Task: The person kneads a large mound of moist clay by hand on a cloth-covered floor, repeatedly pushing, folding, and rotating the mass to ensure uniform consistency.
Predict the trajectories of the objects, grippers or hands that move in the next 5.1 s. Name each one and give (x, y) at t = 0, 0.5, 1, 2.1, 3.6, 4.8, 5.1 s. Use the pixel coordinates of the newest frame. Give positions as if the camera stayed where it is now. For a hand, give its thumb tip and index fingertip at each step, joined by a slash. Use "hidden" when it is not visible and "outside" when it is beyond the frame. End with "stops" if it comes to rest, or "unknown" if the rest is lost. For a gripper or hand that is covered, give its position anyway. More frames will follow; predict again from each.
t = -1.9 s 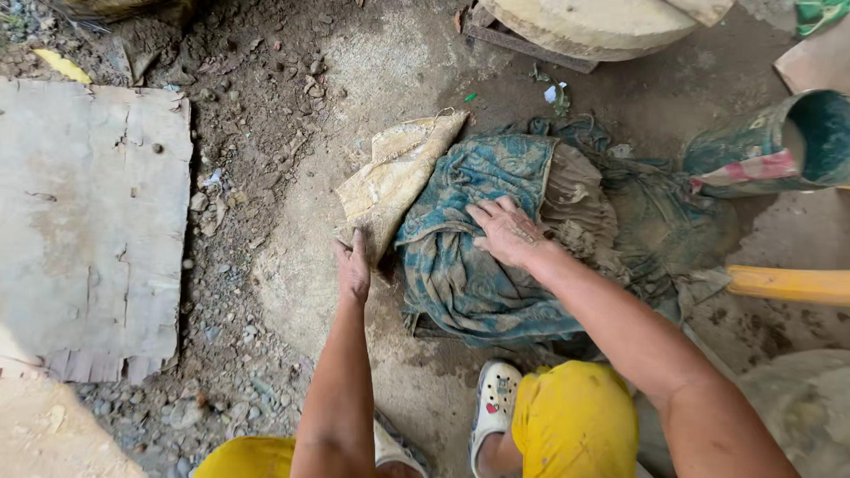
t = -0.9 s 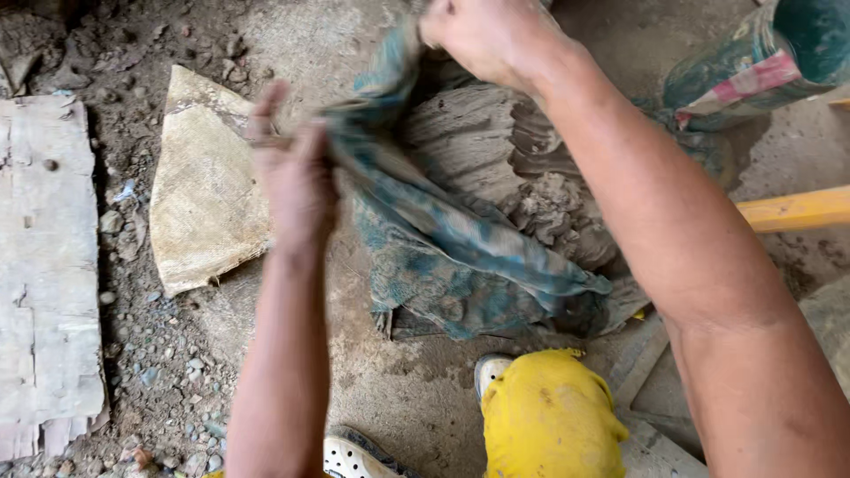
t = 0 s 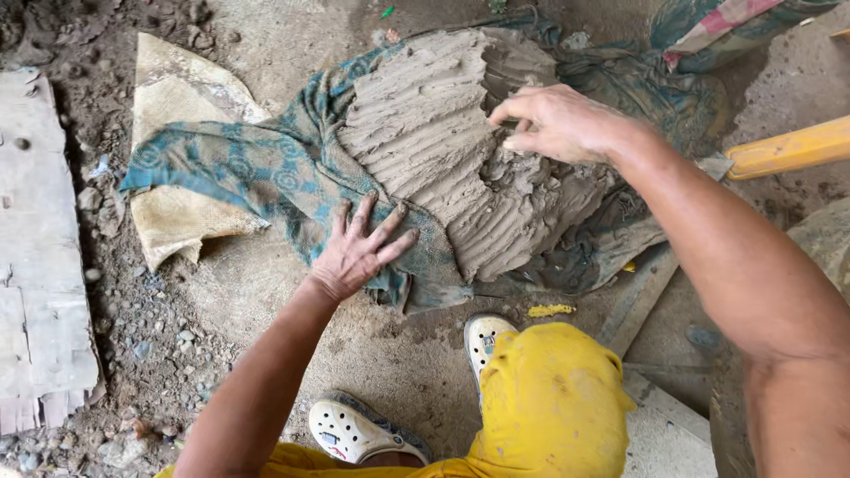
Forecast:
teal patterned cloth: (299, 179) (283, 227) stops
lump of moist grey clay: hidden hidden hidden (370, 210) (192, 208) (387, 174) (390, 264)
left hand: (384, 256)/(423, 229) (154, 347)/(182, 316) (342, 192)/(309, 156) (376, 184)/(337, 131) (231, 240)/(26, 251) (376, 189)/(356, 165) (378, 264)/(363, 244)
right hand: (506, 148)/(494, 124) (563, 148)/(549, 117) (418, 189)/(408, 175) (400, 218)/(385, 244) (284, 181)/(331, 121) (433, 170)/(410, 137) (455, 238)/(430, 218)

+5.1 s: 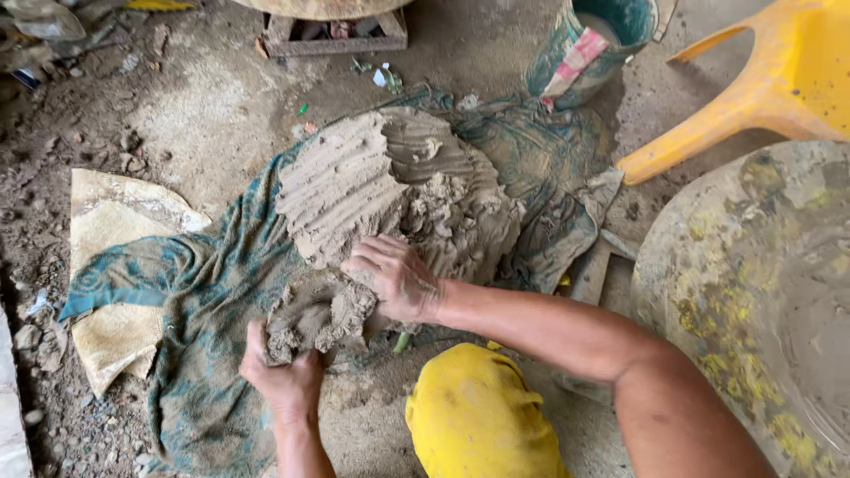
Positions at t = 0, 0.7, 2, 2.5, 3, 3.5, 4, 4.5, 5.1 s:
lump of moist grey clay: (319, 315) (348, 232) (355, 218) (354, 227) (364, 223) (358, 224) (352, 230) stops
left hand: (307, 317)/(288, 301) (370, 268)/(329, 206) (353, 212)/(329, 206) (339, 242)/(309, 233) (327, 239)/(313, 236) (317, 237)/(311, 243) (312, 239)/(308, 238) stops
right hand: (379, 280)/(349, 266) (375, 262)/(334, 208) (367, 195)/(344, 163) (362, 196)/(352, 161) (392, 233)/(392, 179) (389, 221)/(383, 153) (321, 226)/(322, 199) (328, 239)/(325, 200) (329, 225)/(330, 226)

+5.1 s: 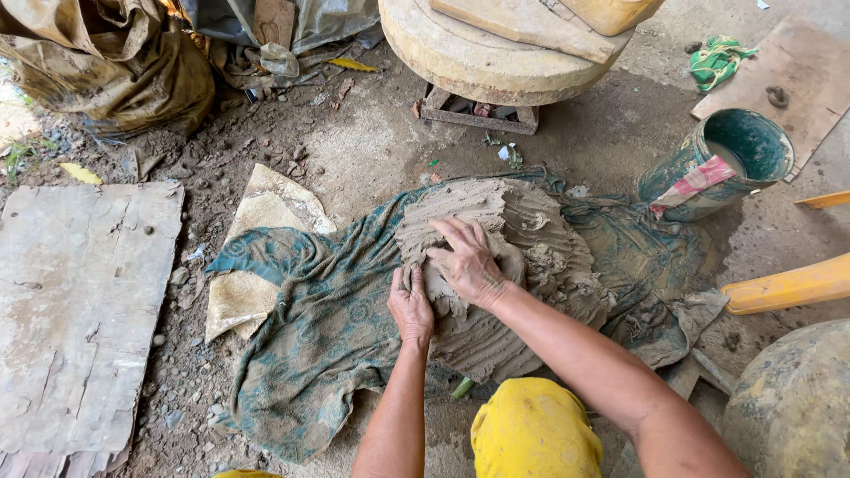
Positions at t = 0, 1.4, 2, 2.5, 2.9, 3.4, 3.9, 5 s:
lump of moist grey clay: (452, 272) (458, 265) (456, 272) (468, 237) (464, 272) (457, 262) (455, 259) (466, 275)
left hand: (417, 266)/(416, 264) (420, 268)/(415, 262) (420, 281)/(417, 276) (460, 261)/(454, 230) (480, 300)/(403, 258) (464, 296)/(436, 241) (451, 281)/(425, 234) (465, 316)/(442, 236)
right hand: (435, 260)/(436, 261) (471, 275)/(469, 197) (487, 275)/(483, 249) (499, 305)/(501, 259) (499, 293)/(491, 210) (471, 286)/(467, 225) (479, 296)/(477, 243) (475, 319)/(477, 244)

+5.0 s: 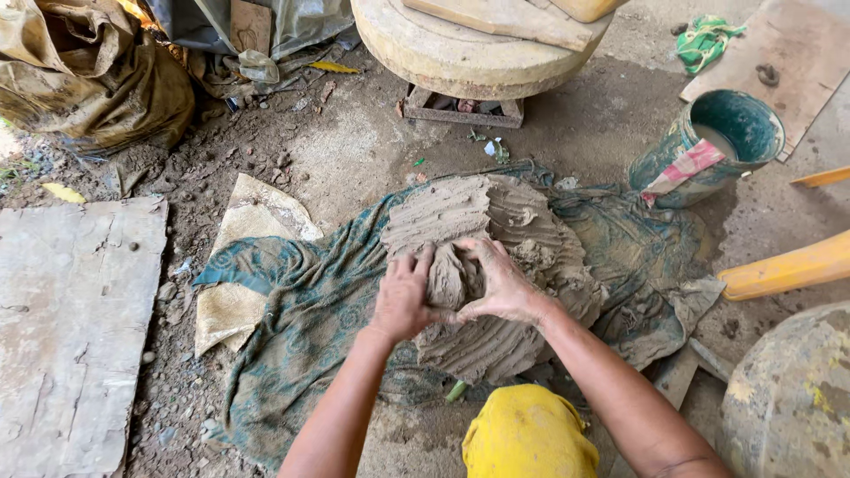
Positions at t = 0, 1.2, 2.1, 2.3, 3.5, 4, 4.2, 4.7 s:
lump of moist grey clay: (448, 276) (438, 248) (418, 254) (417, 280) (448, 281) (454, 288) (465, 318) (471, 276)
left hand: (450, 319)/(421, 238) (412, 250)/(416, 229) (398, 282)/(385, 266) (393, 305)/(383, 276) (447, 311)/(417, 243) (425, 287)/(418, 253) (428, 315)/(423, 292) (467, 304)/(452, 242)
right hand: (460, 321)/(458, 244) (447, 262)/(449, 228) (436, 253)/(450, 216) (447, 284)/(452, 266) (459, 326)/(450, 243) (454, 282)/(463, 248) (464, 328)/(471, 289) (484, 312)/(471, 237)

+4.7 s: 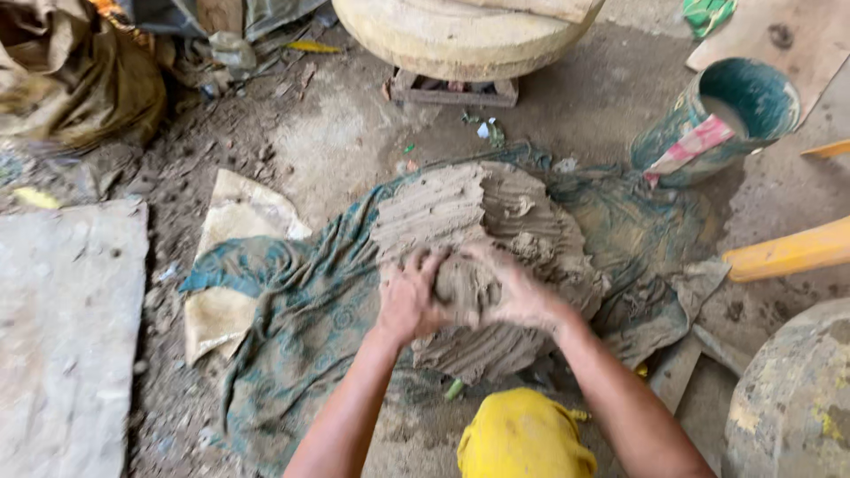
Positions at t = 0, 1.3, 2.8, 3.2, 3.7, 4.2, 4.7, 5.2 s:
lump of moist grey clay: (464, 285) (444, 260) (436, 263) (439, 269) (472, 291) (420, 289) (428, 272) (430, 283)
left hand: (460, 315)/(443, 250) (436, 240)/(419, 238) (420, 283)/(383, 256) (411, 264)/(403, 264) (443, 307)/(420, 282) (412, 304)/(382, 277) (414, 285)/(407, 259) (440, 325)/(394, 255)
right hand: (478, 323)/(462, 245) (476, 280)/(472, 278) (451, 257)/(442, 211) (452, 250)/(450, 214) (488, 313)/(520, 278) (450, 279)/(436, 238) (466, 279)/(444, 240) (453, 325)/(436, 245)

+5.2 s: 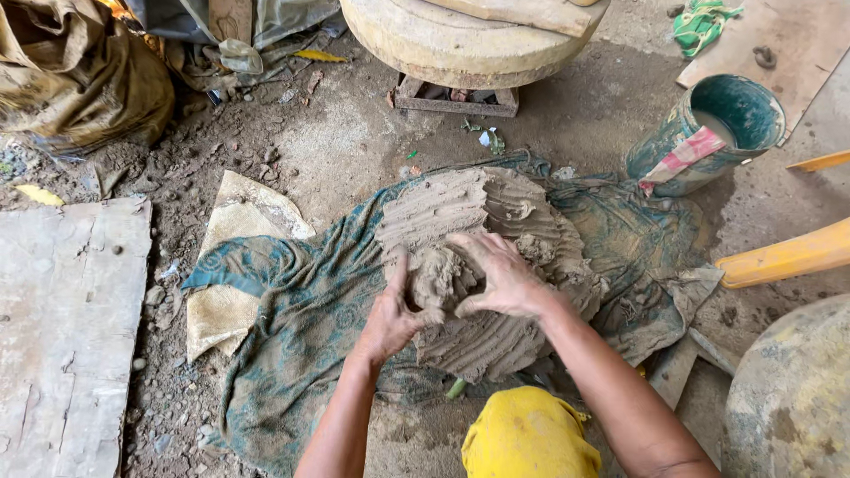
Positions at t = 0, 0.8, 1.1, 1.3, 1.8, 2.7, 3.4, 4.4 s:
lump of moist grey clay: (438, 278) (428, 268) (430, 268) (422, 244) (439, 291) (441, 297) (421, 251) (415, 269)
left hand: (448, 317)/(402, 251) (438, 310)/(395, 247) (422, 294)/(410, 257) (423, 263)/(412, 252) (449, 333)/(416, 255) (449, 328)/(419, 253) (414, 265)/(403, 250) (427, 289)/(393, 283)
right hand: (460, 320)/(444, 240) (458, 306)/(453, 236) (459, 284)/(447, 238) (460, 245)/(446, 221) (470, 312)/(443, 247) (454, 336)/(438, 260) (450, 247)/(439, 226) (448, 262)/(439, 231)

